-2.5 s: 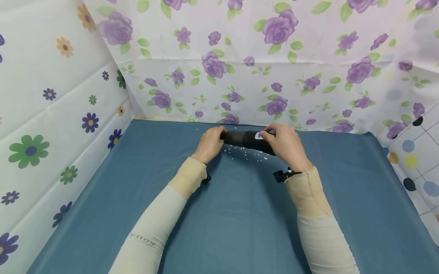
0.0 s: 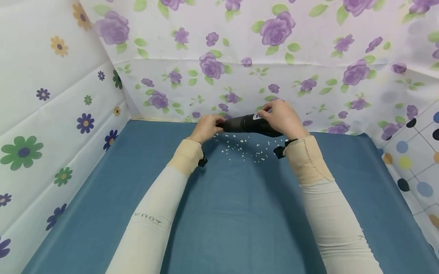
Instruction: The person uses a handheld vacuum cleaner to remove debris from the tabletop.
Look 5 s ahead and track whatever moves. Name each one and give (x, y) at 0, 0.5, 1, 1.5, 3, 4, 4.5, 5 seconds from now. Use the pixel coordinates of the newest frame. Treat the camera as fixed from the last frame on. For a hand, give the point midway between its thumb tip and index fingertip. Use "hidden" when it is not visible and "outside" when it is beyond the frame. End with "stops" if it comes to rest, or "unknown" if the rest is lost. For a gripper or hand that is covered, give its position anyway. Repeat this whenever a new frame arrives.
black handheld vacuum cleaner: (247, 123) (248, 124) (251, 125) (253, 126) (257, 130) (260, 131) (266, 135) (268, 135)
left hand: (223, 127) (226, 128) (229, 130) (230, 132) (231, 135) (234, 137) (237, 138) (239, 139)
right hand: (256, 115) (257, 117) (263, 117) (262, 119) (269, 120) (273, 123) (275, 125) (277, 125)

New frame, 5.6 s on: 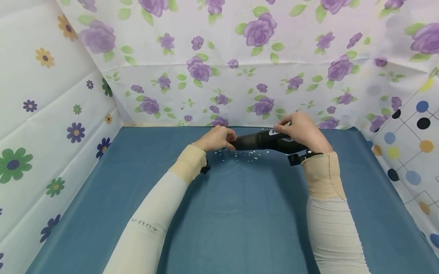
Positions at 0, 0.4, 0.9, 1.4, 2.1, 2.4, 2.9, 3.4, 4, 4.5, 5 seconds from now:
black handheld vacuum cleaner: (264, 140) (266, 144) (265, 146) (264, 147) (268, 146) (268, 146) (269, 147) (270, 149) (273, 151) stops
left hand: (234, 145) (235, 148) (235, 150) (234, 149) (238, 149) (238, 150) (239, 151) (238, 152) (241, 155) stops
right hand: (271, 129) (273, 133) (273, 136) (272, 136) (276, 136) (277, 137) (277, 137) (277, 139) (280, 140) (283, 140) (284, 141)

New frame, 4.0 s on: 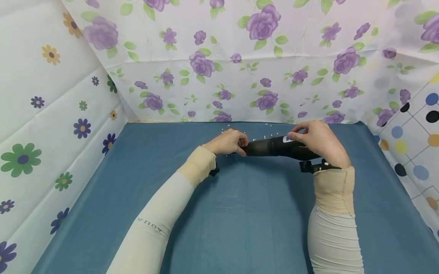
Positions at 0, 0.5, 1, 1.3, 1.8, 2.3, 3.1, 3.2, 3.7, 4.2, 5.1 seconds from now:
black handheld vacuum cleaner: (276, 146) (279, 147) (279, 147) (279, 146) (274, 141) (271, 141) (278, 142) (280, 141) (284, 141) stops
left hand: (244, 151) (246, 153) (245, 152) (246, 149) (244, 143) (242, 142) (248, 143) (249, 143) (253, 144) stops
right hand: (284, 136) (287, 135) (288, 137) (288, 135) (284, 132) (280, 131) (288, 132) (290, 132) (293, 132) stops

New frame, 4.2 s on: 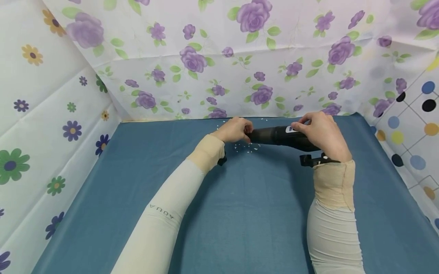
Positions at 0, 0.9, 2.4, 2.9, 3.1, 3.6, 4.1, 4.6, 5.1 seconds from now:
black handheld vacuum cleaner: (279, 135) (279, 135) (264, 134) (261, 130) (261, 129) (258, 130) (256, 130) (264, 129) (264, 129)
left hand: (249, 138) (249, 137) (236, 135) (234, 130) (234, 129) (233, 128) (231, 129) (238, 127) (239, 128)
right hand: (290, 126) (289, 126) (274, 125) (271, 123) (271, 121) (267, 122) (265, 122) (273, 120) (274, 121)

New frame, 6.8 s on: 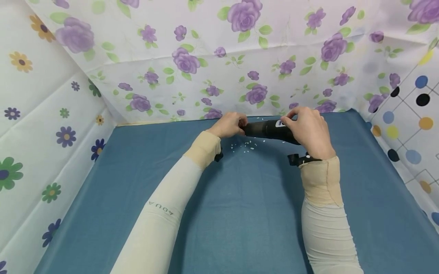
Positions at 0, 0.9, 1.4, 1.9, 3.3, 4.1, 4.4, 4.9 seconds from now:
black handheld vacuum cleaner: (270, 129) (273, 130) (275, 131) (279, 131) (281, 136) stops
left hand: (243, 131) (247, 131) (248, 133) (249, 135) (250, 142) stops
right hand: (280, 120) (283, 120) (285, 121) (288, 121) (290, 124) stops

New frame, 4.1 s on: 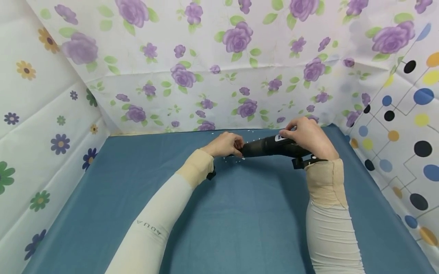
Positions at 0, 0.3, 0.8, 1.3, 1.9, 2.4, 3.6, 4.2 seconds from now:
black handheld vacuum cleaner: (270, 145) (271, 146) (271, 147) (271, 147) (271, 147) (279, 146) (284, 146) (286, 147)
left hand: (241, 152) (240, 152) (241, 153) (241, 155) (241, 155) (248, 154) (254, 155) (255, 156)
right hand: (277, 134) (276, 134) (277, 135) (277, 135) (278, 135) (286, 133) (291, 132) (292, 133)

